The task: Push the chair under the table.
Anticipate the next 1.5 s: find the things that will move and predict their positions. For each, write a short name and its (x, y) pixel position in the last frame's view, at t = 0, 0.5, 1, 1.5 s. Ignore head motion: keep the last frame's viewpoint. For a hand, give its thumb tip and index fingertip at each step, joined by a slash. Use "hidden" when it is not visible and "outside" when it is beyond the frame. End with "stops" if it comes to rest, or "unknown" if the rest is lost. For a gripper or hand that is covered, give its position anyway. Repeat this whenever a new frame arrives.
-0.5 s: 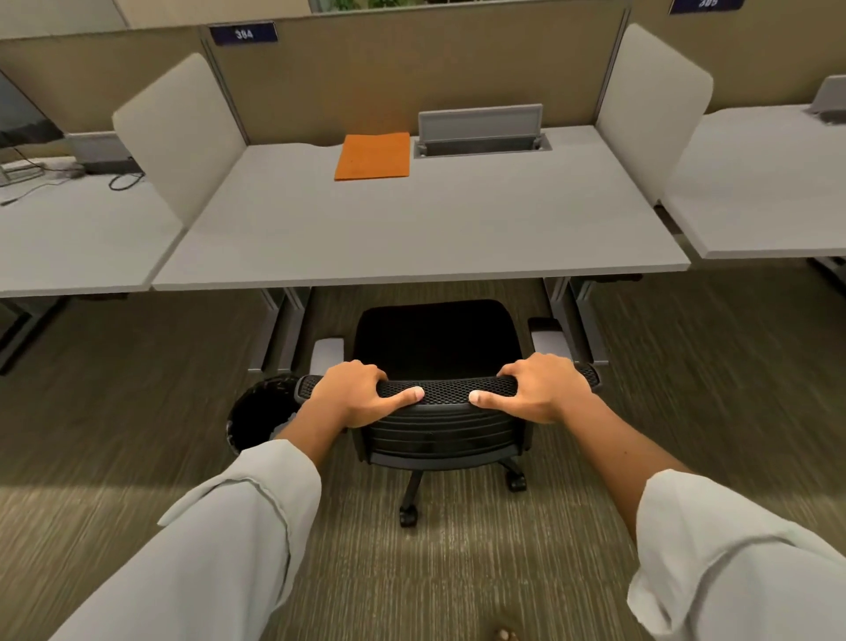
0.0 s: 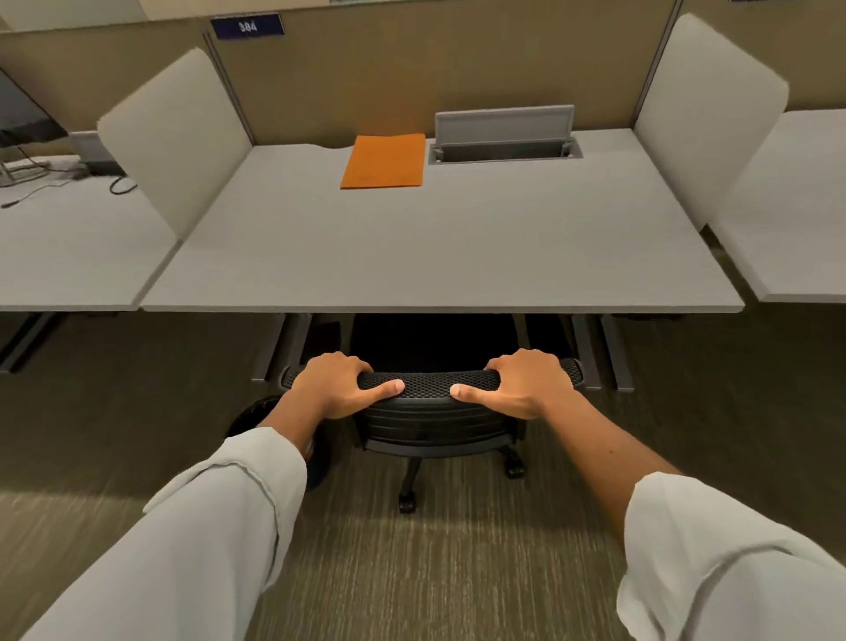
black office chair: (434, 399) (401, 338) (382, 313) (392, 319)
left hand: (401, 385)/(373, 380) (372, 317)/(352, 321) (368, 295)/(332, 305) (366, 289)/(349, 294)
right hand: (453, 390)/(481, 361) (415, 323)/(458, 325) (409, 287)/(450, 298) (413, 289)/(444, 268)

